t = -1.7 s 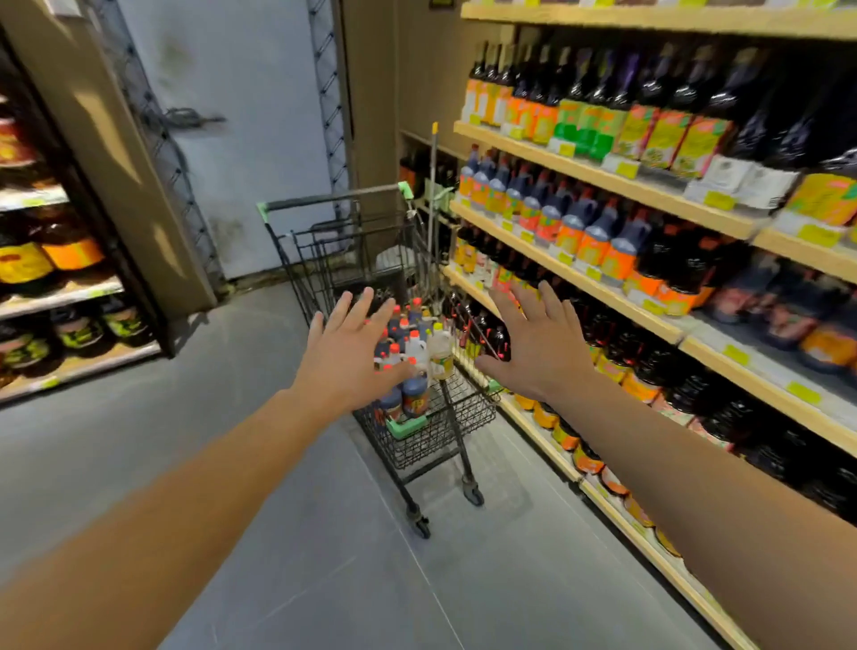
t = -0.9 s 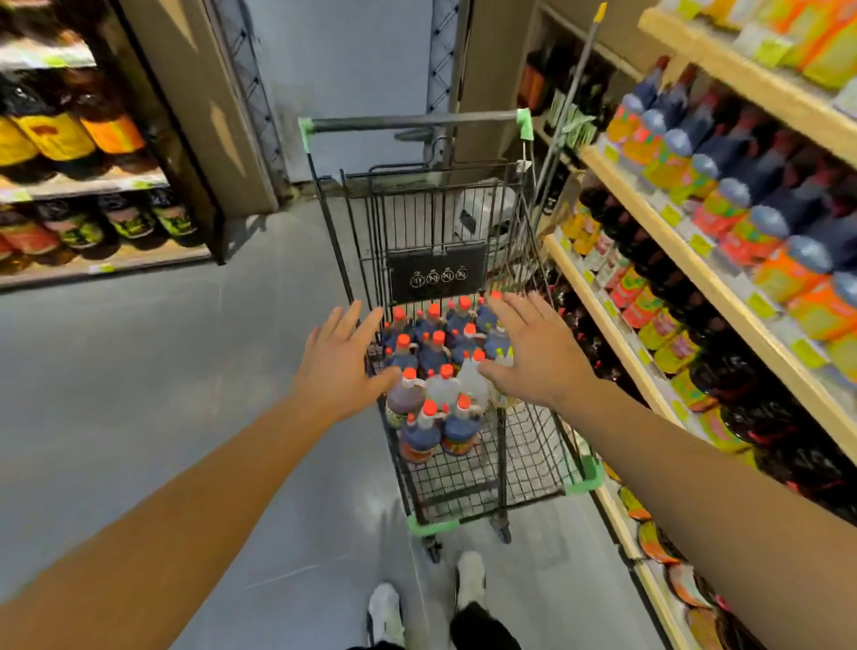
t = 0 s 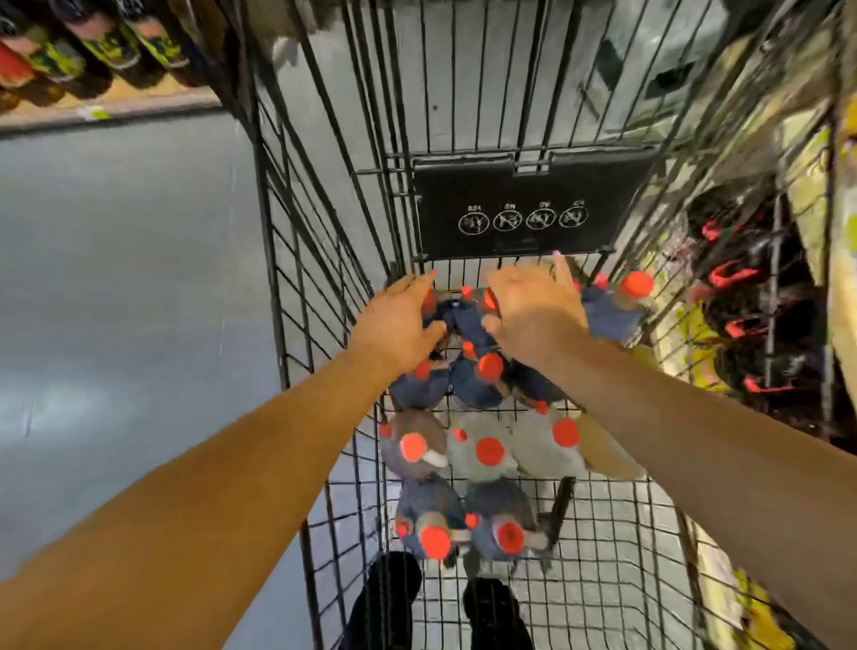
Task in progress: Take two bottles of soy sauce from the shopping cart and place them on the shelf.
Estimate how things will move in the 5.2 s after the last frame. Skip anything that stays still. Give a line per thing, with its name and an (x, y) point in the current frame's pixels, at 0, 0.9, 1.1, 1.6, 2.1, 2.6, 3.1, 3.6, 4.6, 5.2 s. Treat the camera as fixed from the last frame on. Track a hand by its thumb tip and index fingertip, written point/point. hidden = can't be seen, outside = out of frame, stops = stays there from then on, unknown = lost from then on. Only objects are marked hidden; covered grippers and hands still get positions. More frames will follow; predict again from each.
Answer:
soy sauce jug with pink-brown label: (428, 311) (390, 295) (392, 382) hidden hidden hidden hidden hidden hidden hidden
soy sauce jug with pink-brown label: (473, 318) (582, 303) hidden hidden hidden hidden hidden hidden hidden hidden
left hand: (440, 322)/(428, 268) (397, 251)/(404, 201) (455, 262)/(484, 159) unknown
right hand: (495, 311)/(496, 282) (695, 272)/(734, 181) unknown

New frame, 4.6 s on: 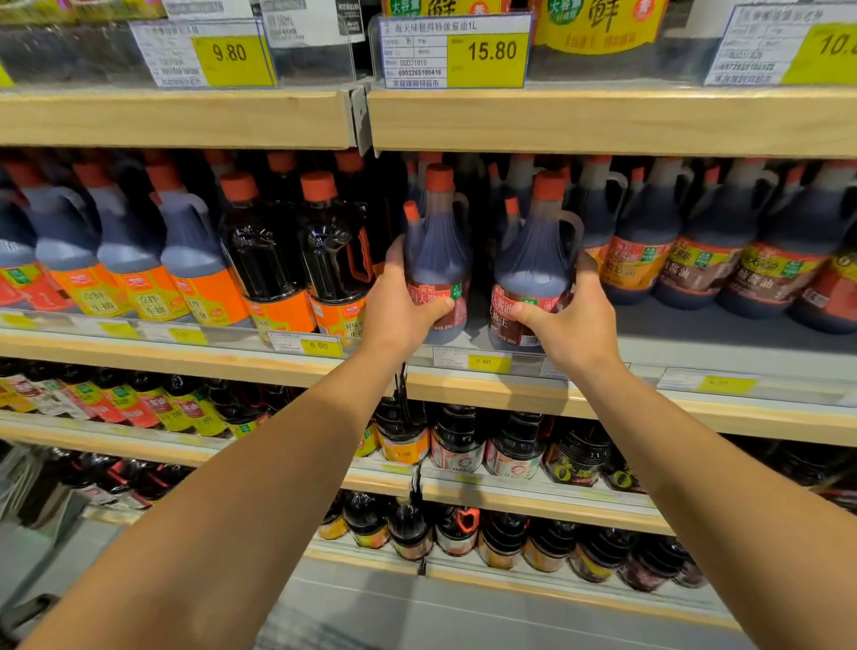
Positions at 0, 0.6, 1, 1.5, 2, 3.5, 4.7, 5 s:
left hand: (452, 302)/(406, 236) (436, 374)/(377, 304) outside unknown
right hand: (510, 304)/(563, 248) (517, 394)/(569, 312) outside/(293, 571) unknown

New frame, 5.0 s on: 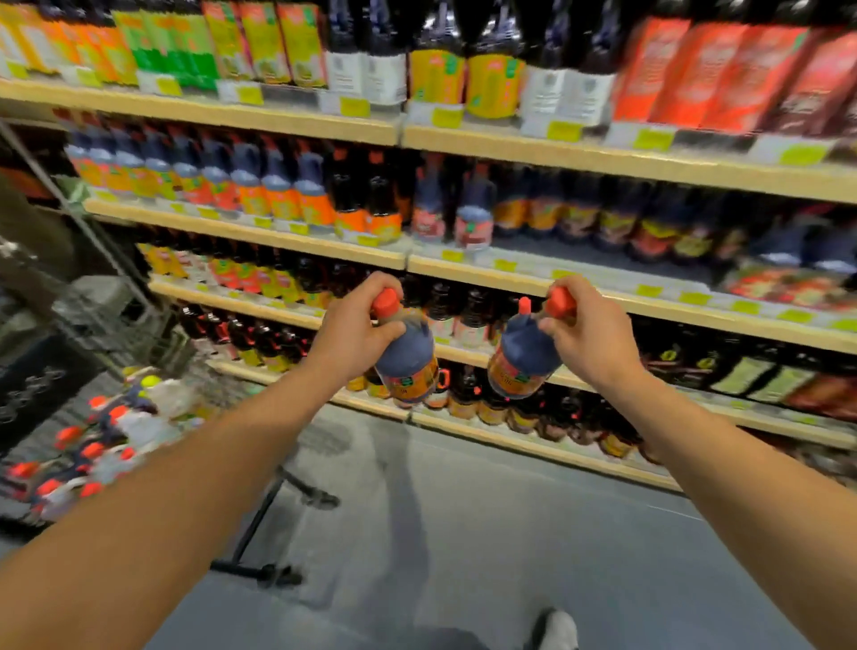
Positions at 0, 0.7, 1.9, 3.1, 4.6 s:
soy sauce jug with orange label: (406, 355) (570, 252) (523, 215) (515, 216) (515, 216)
soy sauce jug with orange label: (525, 352) (666, 289) (596, 241) (554, 223) (554, 223)
left hand: (400, 326)/(401, 299) (572, 235)/(575, 215) (527, 214)/(523, 182) (512, 262)/(503, 233) outside
right hand: (542, 320)/(549, 296) (676, 270)/(684, 250) (612, 239)/(622, 219) (562, 237)/(582, 228) (52, 447)/(46, 405)

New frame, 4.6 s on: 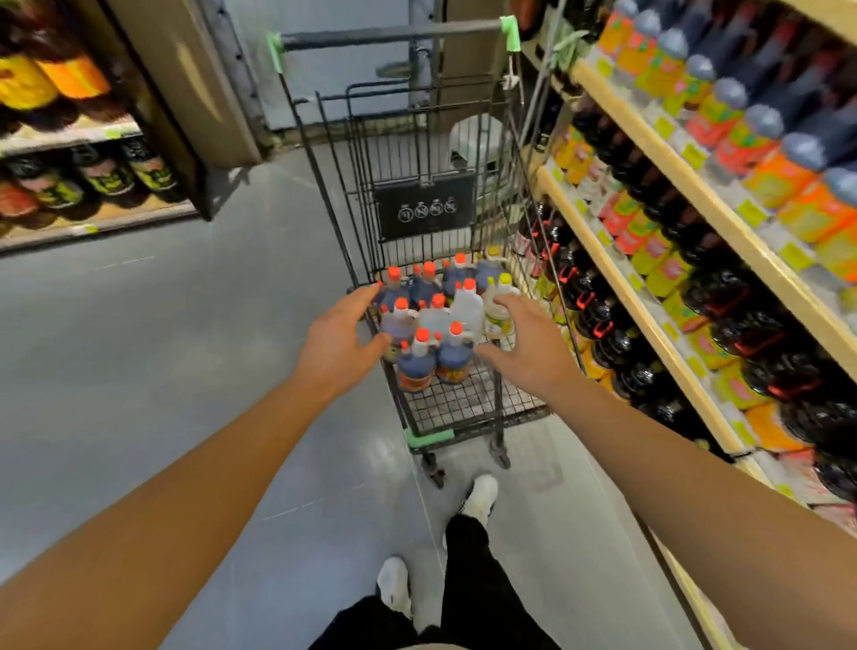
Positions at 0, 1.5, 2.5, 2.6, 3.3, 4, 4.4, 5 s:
soy sauce jug with brown-yellow label: (394, 290) (402, 276) (449, 235) (467, 254) (631, 461) outside outside outside
soy sauce jug with brown-yellow label: (426, 285) (420, 273) (541, 219) (560, 241) (823, 583) hidden hidden outside
left hand: (388, 332)/(375, 284) (394, 276)/(397, 270) (434, 209)/(439, 190) (452, 223)/(459, 203) (655, 427)/(681, 417) outside outside outside
right hand: (478, 345)/(494, 298) (428, 277)/(426, 268) (566, 196)/(565, 173) (588, 212)/(590, 189) outside unknown

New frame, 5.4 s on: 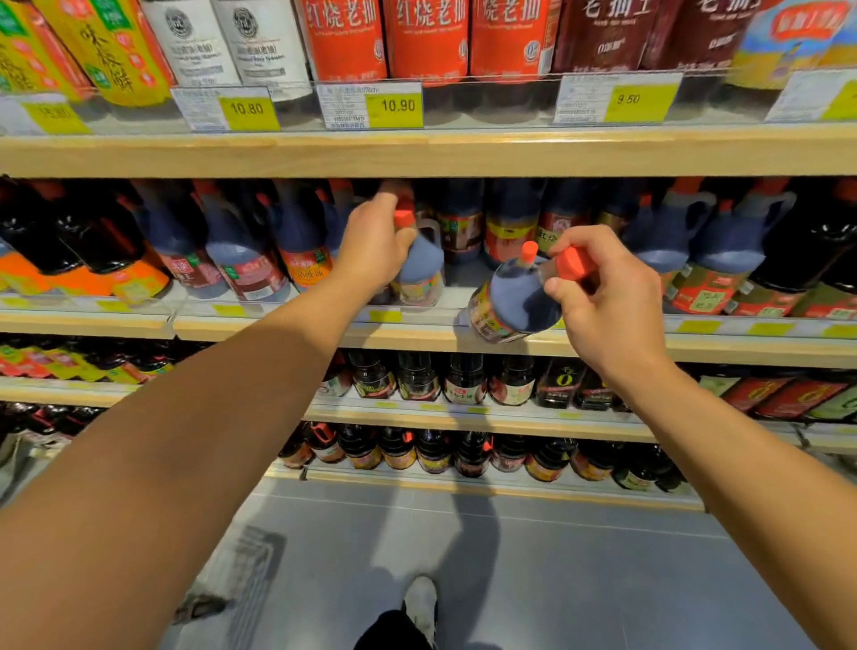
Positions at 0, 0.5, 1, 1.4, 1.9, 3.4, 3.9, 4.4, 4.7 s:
soy sauce jug with brown-yellow label: (418, 265) (424, 255) (415, 241) stops
soy sauce jug with brown-yellow label: (517, 298) (495, 265) (482, 252) (473, 243) (474, 252) stops
left hand: (407, 229)/(390, 219) (415, 242)/(401, 203) (416, 268)/(419, 217) (406, 281)/(409, 231) (415, 319)/(395, 259) outside outside outside outside
right hand: (552, 279)/(556, 250) (515, 262)/(516, 231) (491, 206)/(498, 176) (474, 190)/(474, 170) (484, 285)/(509, 248) outside outside outside outside

